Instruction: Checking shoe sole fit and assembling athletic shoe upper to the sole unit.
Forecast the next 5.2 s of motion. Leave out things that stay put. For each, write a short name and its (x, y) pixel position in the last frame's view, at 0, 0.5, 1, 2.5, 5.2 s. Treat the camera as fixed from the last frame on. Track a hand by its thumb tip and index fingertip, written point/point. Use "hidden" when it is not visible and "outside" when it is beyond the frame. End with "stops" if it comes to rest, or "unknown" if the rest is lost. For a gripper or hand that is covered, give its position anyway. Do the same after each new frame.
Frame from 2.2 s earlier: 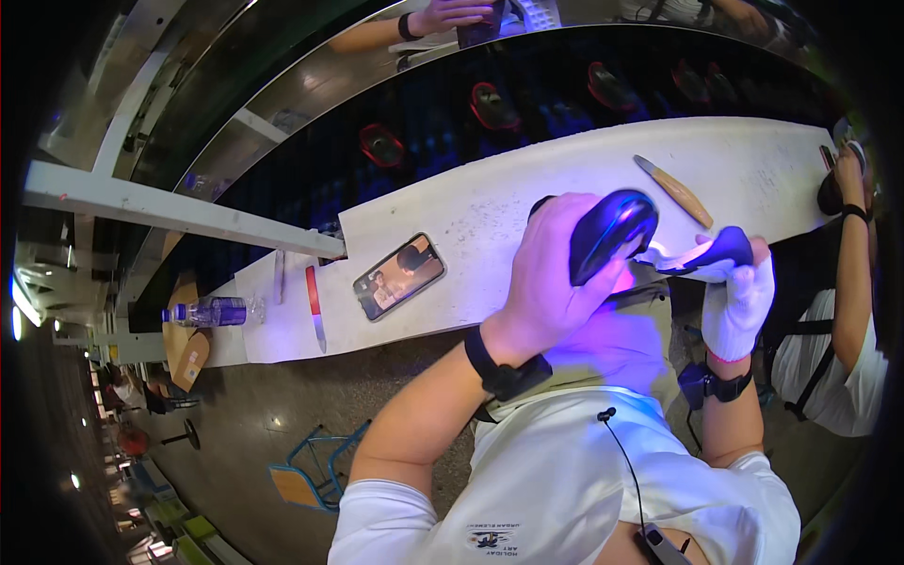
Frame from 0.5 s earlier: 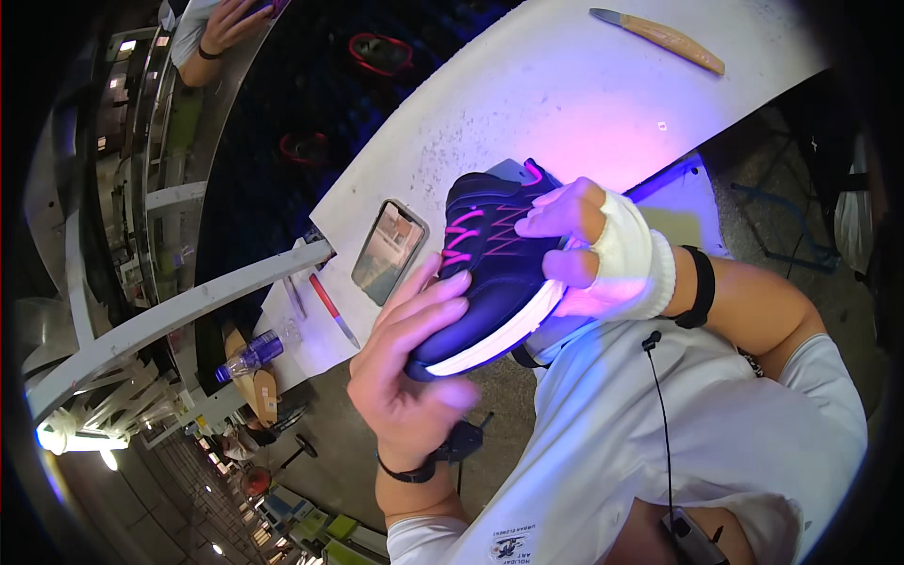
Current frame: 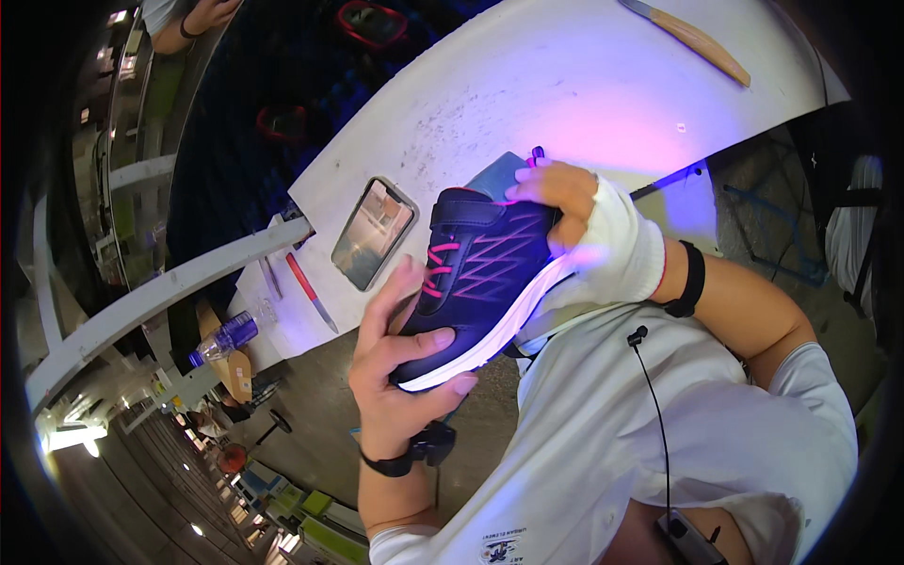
black shoe upper with pink laces: (477, 268) (489, 264) (637, 206) (484, 132) hidden
white and black shoe sole: (501, 328) (528, 298) (682, 285) (558, 87) hidden
left hand: (486, 371)/(451, 308) (506, 316)/(419, 249) (629, 281)/(607, 241) (583, 219)/(472, 58) (293, 123)/(278, 125)
right hand: (540, 301)/(563, 243) (534, 266)/(539, 260) (695, 383)/(707, 233) (524, 90)/(477, 29) (136, 60)/(151, 22)

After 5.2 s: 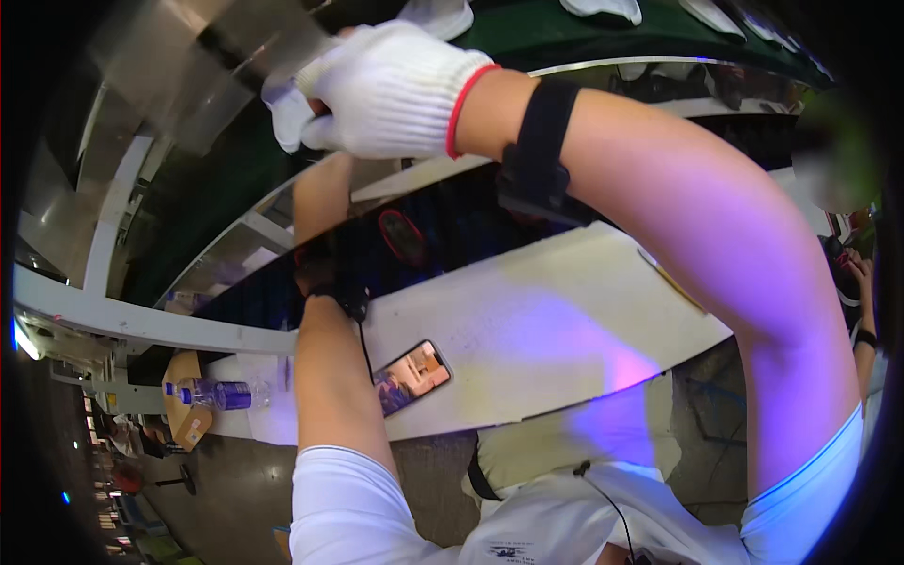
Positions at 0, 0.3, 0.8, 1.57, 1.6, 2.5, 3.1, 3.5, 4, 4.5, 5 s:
black shoe upper with pink laces: hidden (357, 267) (538, 338) (594, 399) (597, 399) (568, 429) (542, 430) (502, 433) (463, 437) (481, 433) (590, 401)
white and black shoe sole: (287, 116) (269, 118) (698, 362) (618, 442) (619, 443) (582, 481) (557, 484) (505, 484) (480, 469) (498, 464) (605, 465)
left hand: (328, 252)/(312, 244) (332, 246)/(343, 244) (499, 342)/(491, 309) (590, 424)/(575, 422) (582, 432)/(571, 429) (581, 503)/(538, 486) (535, 516)/(515, 461) (512, 506)/(482, 467) (469, 492)/(424, 421) (477, 502)/(442, 419) (575, 452)/(561, 429)
right hand: (299, 145)/(319, 113) (308, 129)/(314, 109) (755, 384)/(775, 351) (653, 461)/(670, 422) (644, 463)/(659, 427) (580, 504)/(608, 477) (542, 495)/(575, 457) (526, 470)/(539, 443) (510, 438)/(520, 423) (528, 425)/(535, 423) (610, 498)/(616, 430)

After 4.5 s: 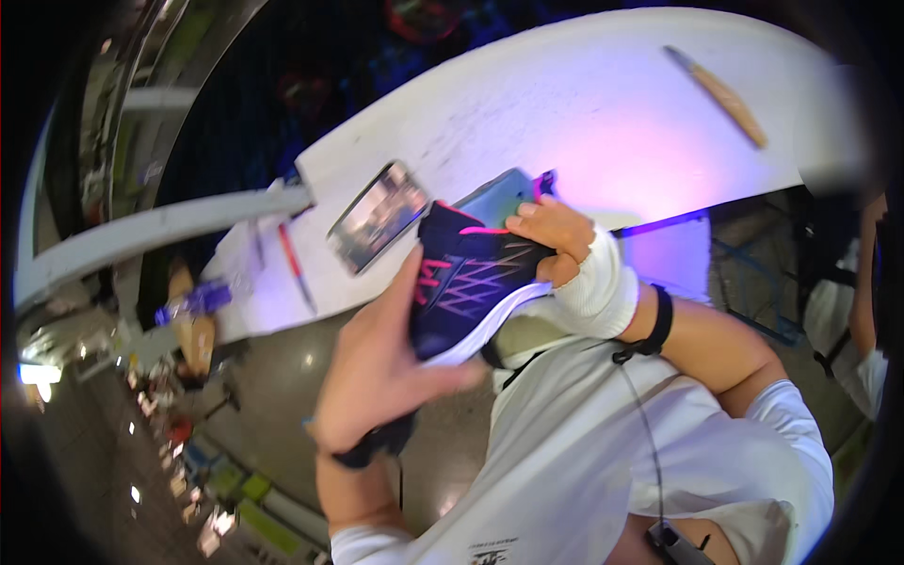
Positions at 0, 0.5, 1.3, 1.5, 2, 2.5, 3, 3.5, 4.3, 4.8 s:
black shoe upper with pink laces: (473, 275) (622, 232) (655, 190) (644, 191) (515, 147) (486, 124) (651, 144) (598, 267) hidden hidden
white and black shoe sole: (497, 319) (641, 332) (671, 234) (650, 231) (609, 127) (565, 89) (685, 103) (621, 351) hidden hidden
left hand: (472, 373)/(420, 259) (599, 308)/(580, 272) (624, 245)/(629, 211) (615, 240)/(615, 200) (575, 233)/(504, 61) (549, 171)/(483, 107) (674, 219)/(580, 102) (550, 397)/(610, 244) (387, 211)/(308, 174) (278, 128)/(255, 145)
right hand: (537, 267)/(545, 263) (648, 387)/(668, 276) (700, 255)/(711, 220) (685, 252)/(697, 221) (606, 154)/(569, 68) outside/(481, 9) (715, 78)/(620, 46) (624, 343)/(659, 225) unknown

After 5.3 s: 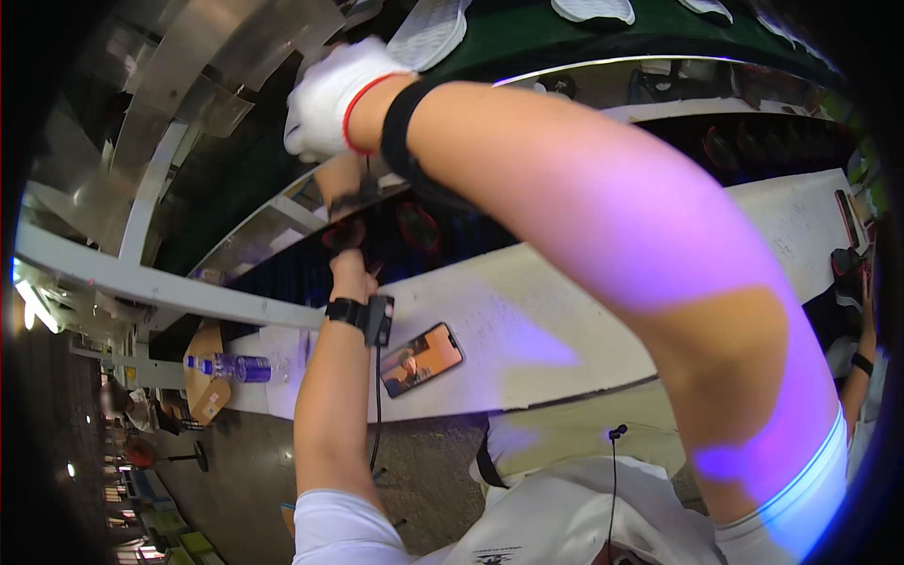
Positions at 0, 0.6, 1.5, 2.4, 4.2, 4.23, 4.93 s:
black shoe upper with pink laces: (346, 233) (576, 318) (619, 393) (586, 402) (616, 380) (620, 379) (656, 370)
white and black shoe sole: (308, 88) (738, 266) (625, 426) (589, 463) (636, 430) (637, 426) (668, 411)
left hand: (366, 222)/(360, 229) (577, 321)/(544, 292) (586, 431)/(588, 426) (571, 491)/(550, 419) (570, 447)/(590, 399) (586, 439)/(599, 395) (639, 416)/(624, 395)
right hand: (317, 132)/(329, 110) (818, 384)/(823, 302) (638, 441)/(662, 416) (573, 473)/(593, 420) (618, 446)/(651, 384) (631, 459)/(659, 382) (683, 429)/(706, 380)

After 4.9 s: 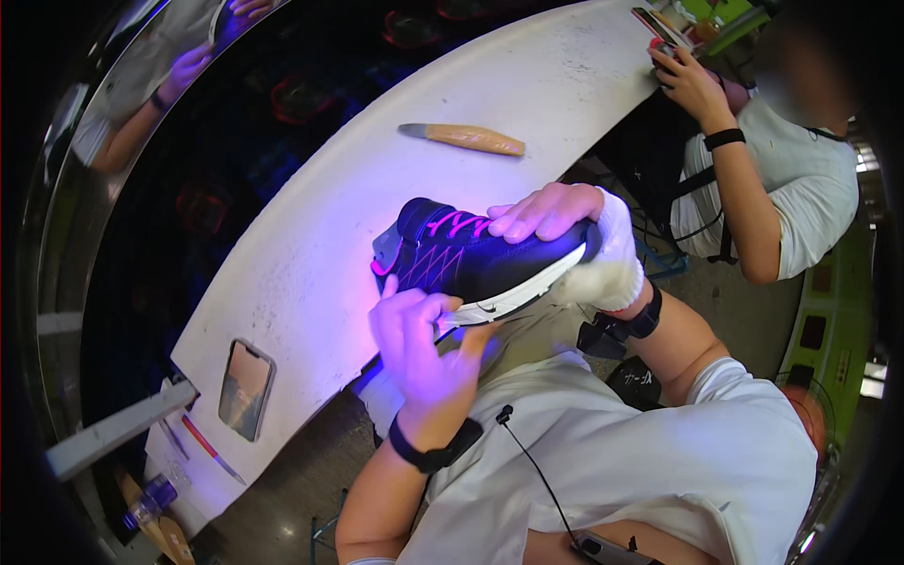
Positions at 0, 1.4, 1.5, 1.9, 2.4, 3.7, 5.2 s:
black shoe upper with pink laces: (466, 257) (274, 302) (273, 293) (337, 244) (468, 338) hidden hidden
white and black shoe sole: (511, 297) (306, 217) (296, 242) (353, 192) (512, 337) hidden hidden
black shoe upper with pink laces: hidden hidden hidden hidden hidden (158, 326) (374, 248)
left hand: (487, 316)/(446, 304) (336, 314)/(276, 271) (327, 302)/(272, 278) (396, 275)/(301, 228) (445, 366)/(412, 285) (170, 318)/(157, 322) (394, 258)/(338, 214)
right hand: (540, 309)/(535, 238) (283, 144)/(253, 181) (229, 202)/(221, 221) (297, 190)/(287, 194) (508, 372)/(433, 277) unknown

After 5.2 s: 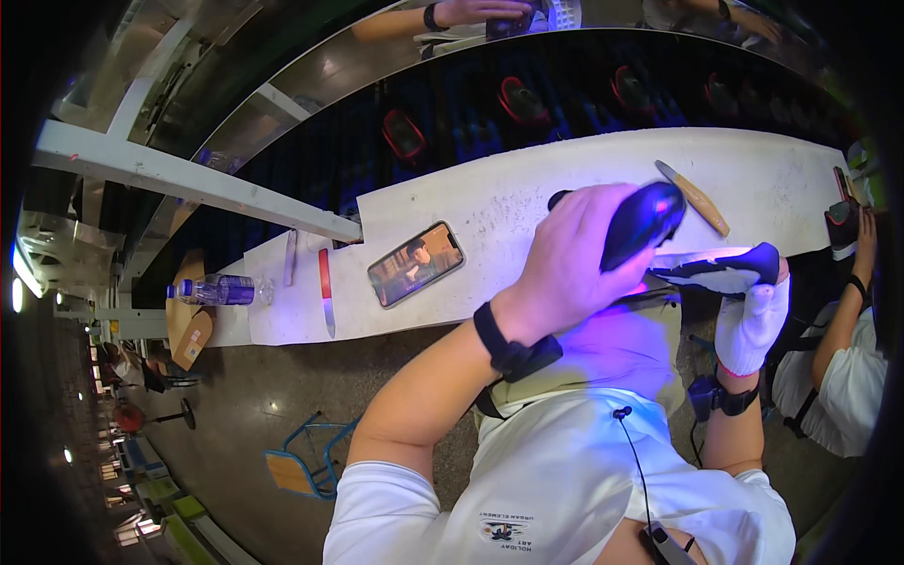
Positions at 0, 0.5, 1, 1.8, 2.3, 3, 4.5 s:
black shoe upper with pink laces: (636, 226) (620, 272) (611, 307) (532, 305) (492, 313) (626, 278) (627, 236)
white and black shoe sole: (718, 268) (644, 319) (622, 363) (530, 361) (506, 346) (644, 326) (630, 277)
left hand: (643, 241)/(626, 189) (603, 331)/(597, 320) (606, 394)/(578, 366) (546, 384)/(516, 321) (487, 362)/(460, 289) (592, 356)/(605, 305) (577, 303)/(580, 238)
right hand: (765, 292)/(751, 248) (655, 344)/(674, 308) (613, 381)/(655, 352) (550, 360)/(570, 324) (537, 321)/(536, 308) (650, 379)/(678, 276) (691, 266)/(683, 247)

